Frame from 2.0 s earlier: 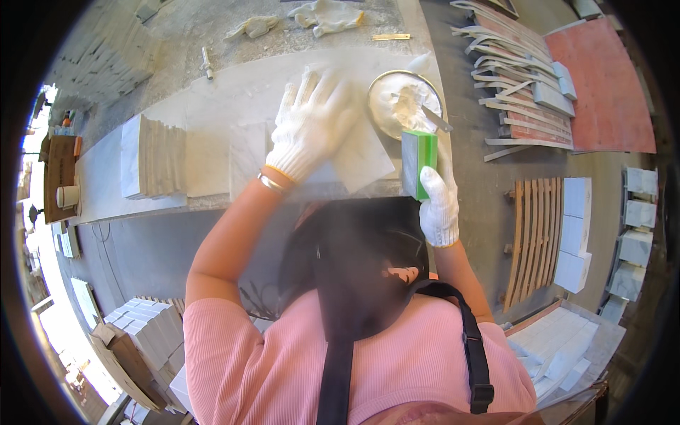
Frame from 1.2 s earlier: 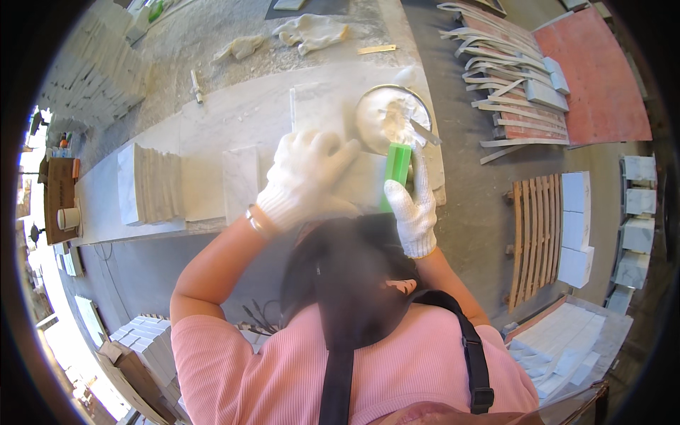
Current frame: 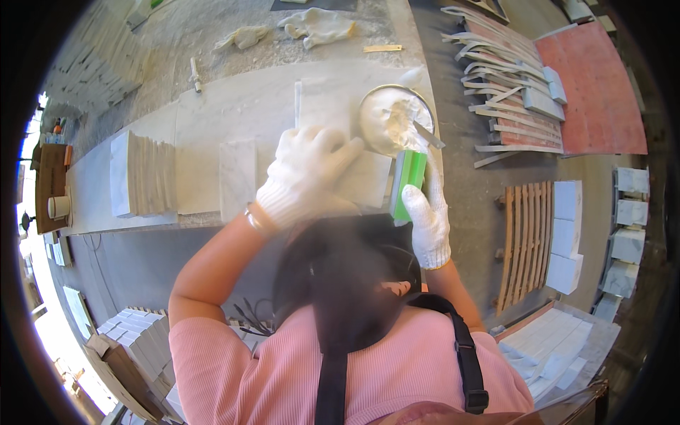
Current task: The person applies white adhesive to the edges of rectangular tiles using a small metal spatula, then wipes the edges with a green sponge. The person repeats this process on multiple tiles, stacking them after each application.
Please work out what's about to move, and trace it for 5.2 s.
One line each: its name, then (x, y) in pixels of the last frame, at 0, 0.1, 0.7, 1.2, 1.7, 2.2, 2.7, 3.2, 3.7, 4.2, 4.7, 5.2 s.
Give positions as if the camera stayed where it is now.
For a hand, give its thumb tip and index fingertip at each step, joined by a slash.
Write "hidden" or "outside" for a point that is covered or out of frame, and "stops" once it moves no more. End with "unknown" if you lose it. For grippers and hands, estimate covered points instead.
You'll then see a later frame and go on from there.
green sponge block: (408, 185) (398, 181) (393, 191) (410, 185) (416, 175) stops
rectangular marble tile: (351, 177) (351, 180) (350, 180) (342, 179) (346, 207) (347, 231) (356, 233) (350, 223) (355, 209) (331, 207) (237, 184) (237, 179)
left hand: (352, 203)/(358, 147) (354, 206)/(357, 147) (350, 204)/(355, 146) (344, 210)/(352, 146) (347, 247)/(360, 173) (356, 282)/(361, 193) (358, 269)/(361, 199) (319, 226)/(291, 172) (274, 197)/(323, 190) (307, 217)/(309, 185) (221, 172)/(221, 154) (216, 189)/(197, 174)
right hand: (401, 184)/(414, 151) (391, 185)/(417, 141) (390, 195)/(413, 152) (408, 205)/(408, 178) (394, 237)/(423, 169) (423, 220)/(404, 160) (416, 205)/(397, 180) (394, 231)/(378, 205) (418, 187)/(391, 190) (387, 202)/(361, 208) (373, 217)/(360, 215) (388, 201)/(374, 195)

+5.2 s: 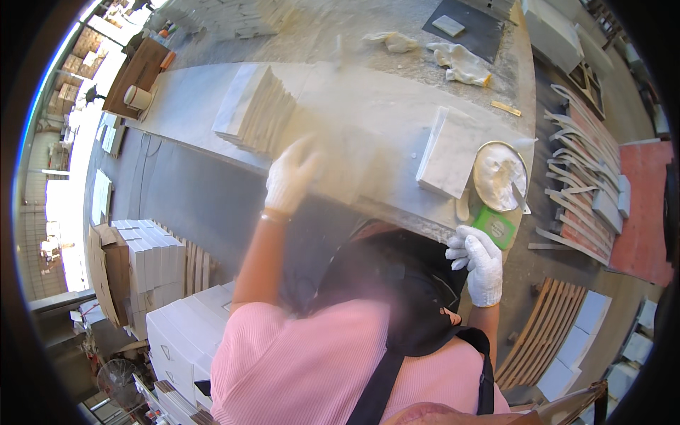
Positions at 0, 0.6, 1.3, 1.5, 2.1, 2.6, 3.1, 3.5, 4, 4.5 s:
small flat whitish scraper: (463, 207) (463, 207) (463, 207) (463, 207) (463, 207) (463, 207) (461, 209) (470, 167) (454, 174) (464, 145)
left hand: (326, 159)/(310, 137) (362, 192)/(337, 149) (457, 175)/(473, 143) (429, 232)/(445, 205) (411, 195)/(411, 164) (423, 199)/(432, 150) (432, 198)/(436, 152) (438, 201)/(435, 147) stops
right hand: (470, 239)/(459, 229) (475, 224)/(464, 214) (483, 225)/(473, 214) (481, 218)/(471, 206) (465, 203)/(459, 176) (501, 235)/(501, 223) (467, 222)/(470, 216) (479, 198)/(479, 186) (473, 194)/(466, 185) (480, 174)/(472, 166)

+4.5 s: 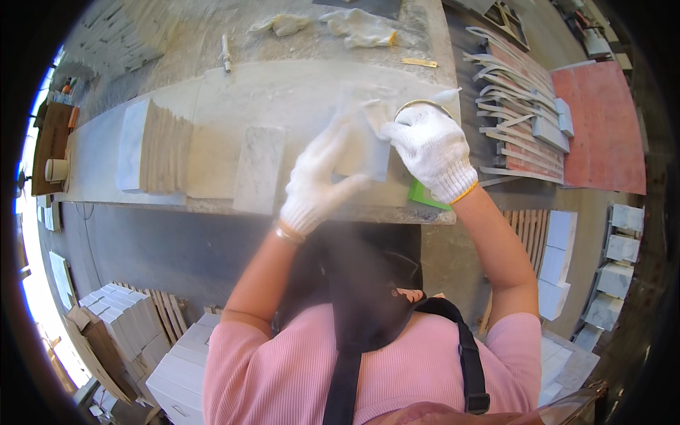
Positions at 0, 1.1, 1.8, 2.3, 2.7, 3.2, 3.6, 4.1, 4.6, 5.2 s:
rectangular marble tile: (364, 133) (364, 133) (364, 133) (364, 133) (364, 133) (364, 133) (364, 133) (362, 134) (369, 193) (397, 223)
small flat whitish scraper: (376, 118) (368, 155) (362, 109) (362, 138) (343, 149) (414, 169) (390, 174) hidden hidden hidden
right hand: (402, 144)/(392, 137) (396, 168)/(386, 165) (372, 131)/(364, 129) (377, 149)/(370, 147) (360, 161)/(356, 157) (419, 188)/(419, 178) (394, 191)/(393, 184) (382, 169)/(379, 156) (385, 240)/(382, 220) (446, 190)/(423, 186)

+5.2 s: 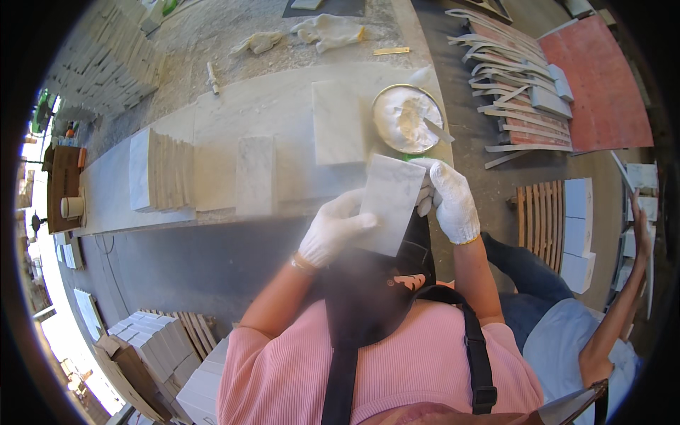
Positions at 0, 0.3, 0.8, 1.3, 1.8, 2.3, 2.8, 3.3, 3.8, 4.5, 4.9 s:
rectangular marble tile: (388, 205) (391, 204) (398, 186) (283, 186) (249, 173) stops
rectangular marble tile: (339, 122) (339, 122) (339, 122) (339, 122) (339, 122) (339, 122) (339, 122) (340, 140) (346, 162) (372, 208) (377, 215)
left hand: (375, 218)/(378, 195) (367, 184)/(380, 187) (372, 184)/(390, 176) (264, 208)/(273, 183) (231, 183)/(225, 169) (352, 160)/(360, 125) (304, 85)/(294, 62) (311, 171)/(310, 156) (303, 183)/(321, 181) (358, 214)/(363, 201) (366, 222)/(369, 208)
right hand: (431, 165)/(411, 167) (418, 173)/(406, 168) (426, 152)/(410, 141) (387, 171)/(378, 161) (391, 167)/(386, 155) (398, 166)/(394, 151) (396, 163)/(393, 145) (372, 181)/(368, 157) (371, 178)/(362, 176) (397, 197)/(393, 192) (399, 162)/(390, 152)

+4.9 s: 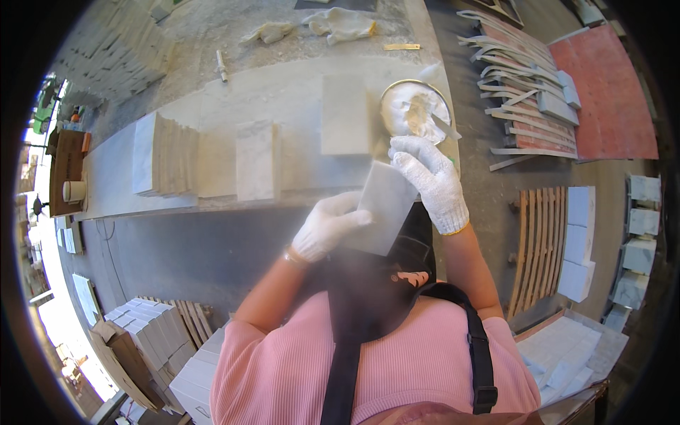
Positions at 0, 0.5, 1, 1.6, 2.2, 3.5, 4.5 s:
rectangular marble tile: (380, 208) (267, 172) (253, 161) (255, 163) (255, 163) (255, 163) hidden
rectangular marble tile: (345, 115) (345, 115) (345, 115) (351, 153) (353, 158) (377, 174) (249, 154)
left hand: (369, 214)/(373, 201) (256, 179)/(258, 164) (259, 160)/(250, 143) (316, 188)/(323, 181) (344, 192)/(346, 178) (349, 171)/(365, 169) (231, 153)/(241, 146)
right hand: (406, 156)/(397, 146) (403, 169)/(397, 155) (391, 170)/(387, 149) (389, 192)/(378, 180) (350, 168)/(380, 118) (401, 168)/(387, 165) (388, 194)/(386, 168)

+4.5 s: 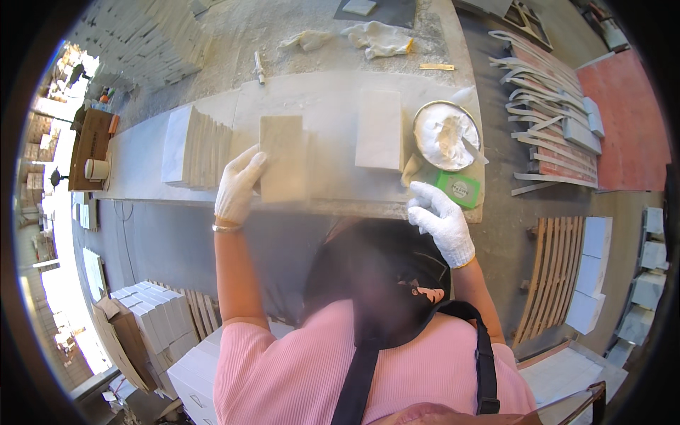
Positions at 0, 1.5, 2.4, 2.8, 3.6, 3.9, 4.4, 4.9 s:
rectangular marble tile: (379, 130) (380, 164) (389, 224) (389, 222) (404, 211) (408, 207) (419, 200) (427, 191)
left hand: (266, 155)/(275, 150) (375, 187)/(364, 175) (396, 205)/(401, 194) (383, 199)/(393, 192) (380, 188)/(396, 179) (381, 184)/(398, 175) (408, 196)/(412, 178) (412, 194)/(416, 176)
right hand: (413, 211)/(414, 186) (402, 187)/(397, 186) (417, 166)/(424, 147) (434, 176)/(432, 162) (428, 201)/(416, 192) (432, 195)/(420, 187) (439, 202)/(436, 187) (442, 204)/(440, 188)

